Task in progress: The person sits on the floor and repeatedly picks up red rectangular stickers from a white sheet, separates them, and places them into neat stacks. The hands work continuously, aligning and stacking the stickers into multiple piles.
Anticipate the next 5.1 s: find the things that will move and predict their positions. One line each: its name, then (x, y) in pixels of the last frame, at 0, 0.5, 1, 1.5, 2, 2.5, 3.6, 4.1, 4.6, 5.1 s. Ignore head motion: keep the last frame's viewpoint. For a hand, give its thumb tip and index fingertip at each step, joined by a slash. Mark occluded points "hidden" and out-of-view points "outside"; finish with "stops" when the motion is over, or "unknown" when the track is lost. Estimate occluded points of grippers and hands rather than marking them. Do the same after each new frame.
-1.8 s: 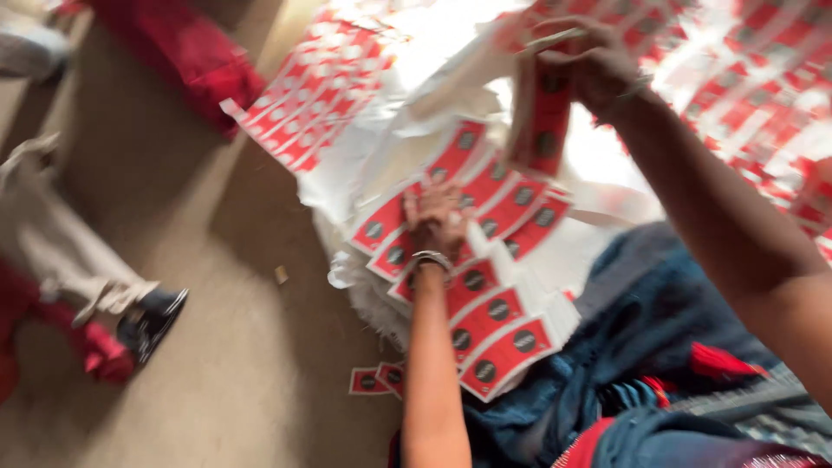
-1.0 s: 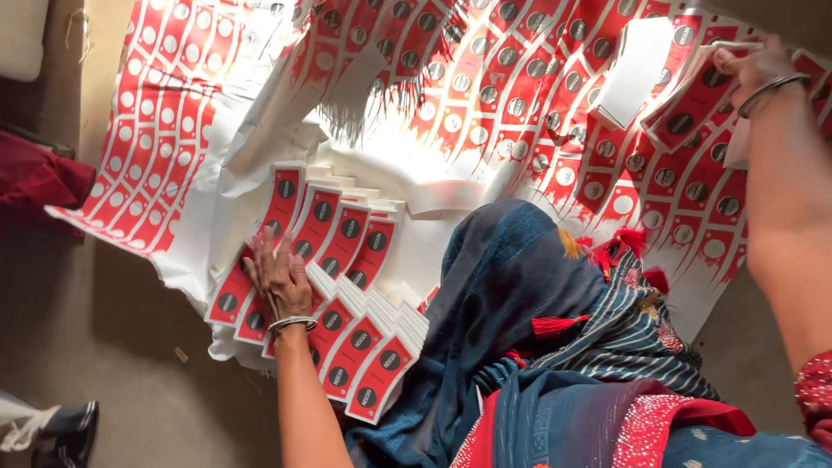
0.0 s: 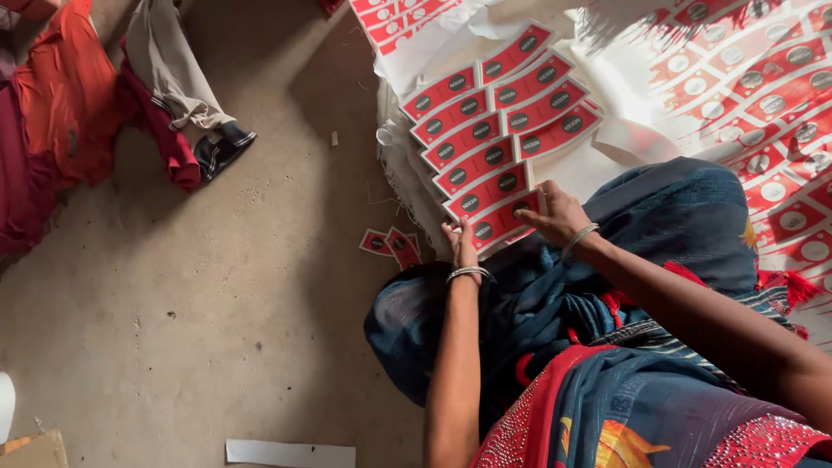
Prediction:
stack of red stickers: (502, 222) (514, 215) (601, 179) (581, 104) (557, 79) (540, 77) (527, 109) (511, 96) (630, 100) (724, 60)
thick bundle of red stickers: (462, 140) (468, 140) (496, 148) (476, 139) (456, 136) (455, 134) (449, 140) (443, 155) (468, 150) (445, 149)
left hand: (463, 219)/(446, 222) (468, 220)/(451, 219) (465, 131)/(440, 118) (440, 149)/(435, 149) (519, 67)/(513, 81) (514, 70)/(512, 96) (480, 81)/(503, 109) (494, 89)/(493, 111) (470, 95)/(468, 93) (409, 167)/(376, 157)
right hand: (521, 211)/(542, 195) (545, 199)/(557, 186) (633, 164)/(631, 148) (593, 105)/(582, 96) (562, 104)/(554, 85) (565, 144)/(546, 133) (534, 118)/(524, 118) (520, 145)/(518, 110) (652, 127)/(648, 95) (683, 97)/(689, 78)

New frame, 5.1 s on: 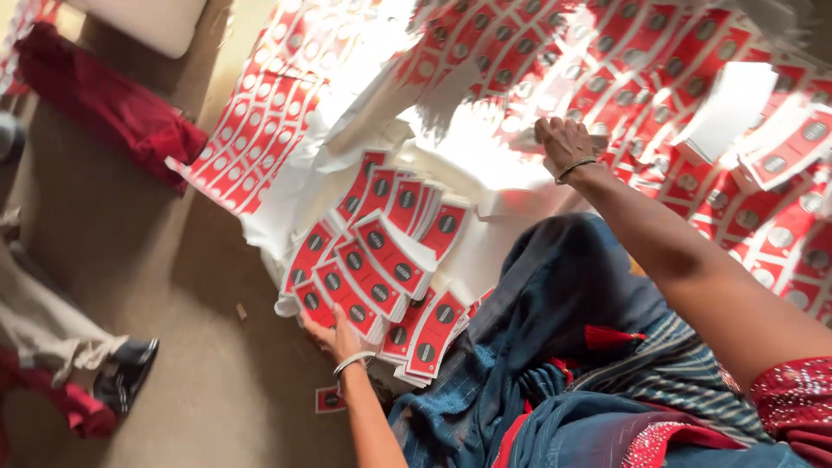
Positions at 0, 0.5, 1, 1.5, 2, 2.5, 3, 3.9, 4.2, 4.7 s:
stack of red stickers: (562, 138) (742, 235) (737, 226) hidden hidden hidden hidden hidden hidden hidden
thick bundle of red stickers: (364, 279) (362, 255) (361, 256) (371, 264) (385, 270) (387, 263) (424, 284) (432, 316) (432, 292) (432, 302)
left hand: (338, 306)/(300, 310) (347, 288)/(306, 288) (342, 285)/(299, 286) (338, 294)/(306, 301) (352, 290)/(328, 306) (374, 311)/(348, 297) (387, 299)/(369, 289) (381, 237)/(382, 240) (403, 248)/(389, 234) (401, 291)/(326, 285)
right hand: (545, 146)/(541, 129) (733, 233)/(736, 213) (706, 235)/(758, 187) (617, 176)/(618, 149) (412, 248)/(425, 226) (426, 239)/(415, 213) (436, 245)/(425, 228) (474, 351)/(442, 328) (426, 272)/(418, 248) (437, 278)/(422, 246)

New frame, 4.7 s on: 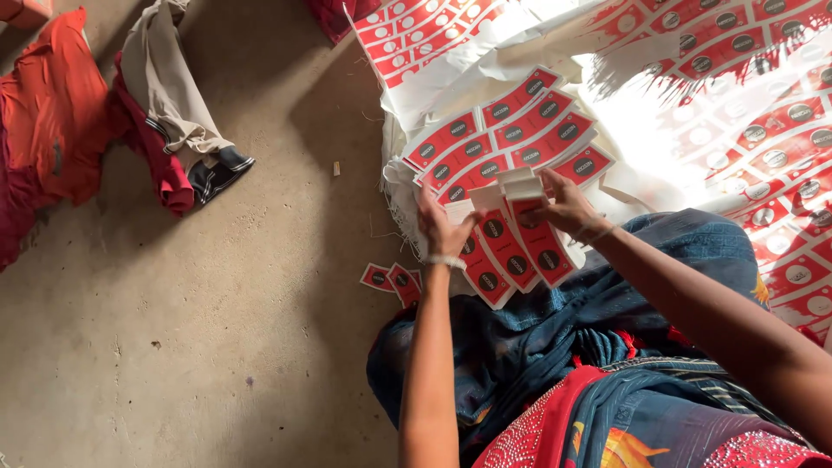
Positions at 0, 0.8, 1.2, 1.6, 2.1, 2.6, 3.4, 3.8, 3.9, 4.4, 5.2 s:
thick bundle of red stickers: (510, 237) (527, 270) (557, 319) (562, 330) (564, 339) (522, 335) (578, 328) (582, 326) (569, 326) (544, 296) (503, 207)
left hand: (488, 213)/(426, 176) (508, 293)/(489, 275) (508, 308)/(509, 282) (532, 319)/(519, 300) (535, 336)/(532, 323) (508, 298)/(497, 284) (520, 289)/(529, 291) (503, 291)/(528, 300) (533, 320)/(545, 309) (475, 273)/(488, 255) (521, 229)/(498, 169)
right hand: (523, 219)/(522, 185) (578, 270)/(578, 214) (593, 279)/(569, 260) (583, 305)/(567, 285) (601, 362)/(577, 318) (711, 265)/(674, 243) (571, 337)/(557, 288) (615, 341)/(586, 276) (562, 315)/(547, 282) (540, 270)/(532, 257) (524, 244)/(512, 159)

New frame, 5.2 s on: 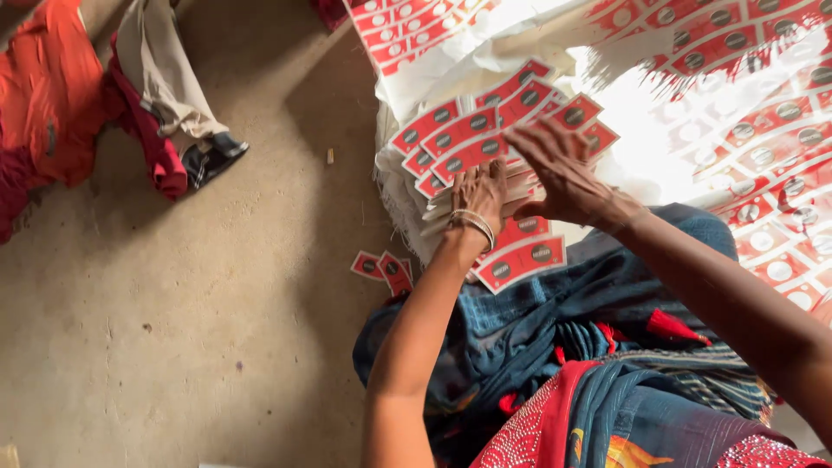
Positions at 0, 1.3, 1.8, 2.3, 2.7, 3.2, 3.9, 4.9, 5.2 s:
thick bundle of red stickers: (501, 189) (496, 185) (486, 193) (515, 195) (812, 192) outside stops
thin bunch of red stickers: hidden hidden hidden hidden (513, 223) (513, 223) (503, 238) (558, 236) (570, 241)
left hand: (518, 212)/(498, 151) (482, 232)/(457, 159) (497, 221)/(435, 165) (508, 228)/(452, 154) (669, 260)/(633, 202) (587, 347)/(583, 329) (473, 254)/(463, 246) (518, 184)/(493, 168) (525, 204)/(500, 191)
right hand: (520, 225)/(510, 138) (512, 188)/(527, 126) (502, 209)/(470, 166) (555, 207)/(551, 152) outside (756, 171)/(780, 130) (529, 247)/(529, 218) (640, 202)/(610, 215) (667, 219)/(634, 224)

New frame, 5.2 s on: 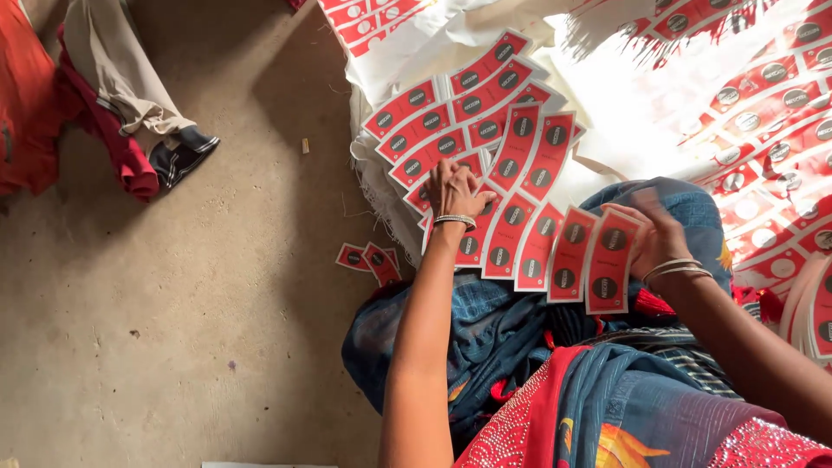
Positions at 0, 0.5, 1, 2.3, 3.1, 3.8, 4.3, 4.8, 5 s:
thin bunch of red stickers: (539, 234) (541, 245) (572, 273) (511, 284) (494, 266) (484, 275) (517, 294) (510, 267) (511, 272)
left hand: (496, 196)/(469, 183) (466, 182)/(472, 182) (486, 279)/(509, 266) (515, 250)/(514, 271) (465, 248)/(454, 246) (488, 270)/(475, 261) (513, 264)/(515, 255) (493, 257)/(489, 266) (494, 252)/(482, 274)
right hand: (634, 207)/(604, 211) (561, 230)/(545, 216) (633, 225)/(612, 212) (561, 254)/(555, 240) (549, 248)/(555, 240) (615, 206)/(607, 203) (521, 248)/(495, 247) (524, 237)/(515, 212) (513, 245)/(511, 225)

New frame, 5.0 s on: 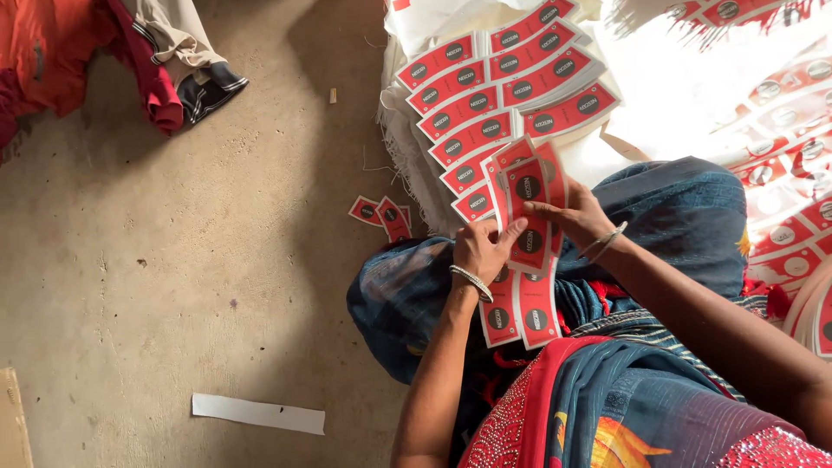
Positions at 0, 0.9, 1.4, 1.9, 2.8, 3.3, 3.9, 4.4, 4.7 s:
thin bunch of red stickers: (525, 231) (530, 240) (514, 252) (530, 248) (548, 233) (577, 223) (567, 285) (599, 246) (523, 266)
left hand: (511, 214)/(494, 238) (505, 203)/(501, 229) (484, 183)/(491, 187) (501, 207)/(511, 204) (529, 255)/(516, 214) (520, 229)/(495, 188) (532, 227)/(538, 202) (459, 241)/(455, 226) (487, 267)/(474, 250)
right hand: (531, 209)/(531, 192) (554, 206)/(552, 199) (543, 219)/(543, 214) (548, 176)/(553, 178) (569, 191)/(559, 190) (593, 218)/(569, 192) (563, 282)/(559, 259) (598, 243)/(587, 241) (543, 240)/(532, 238)

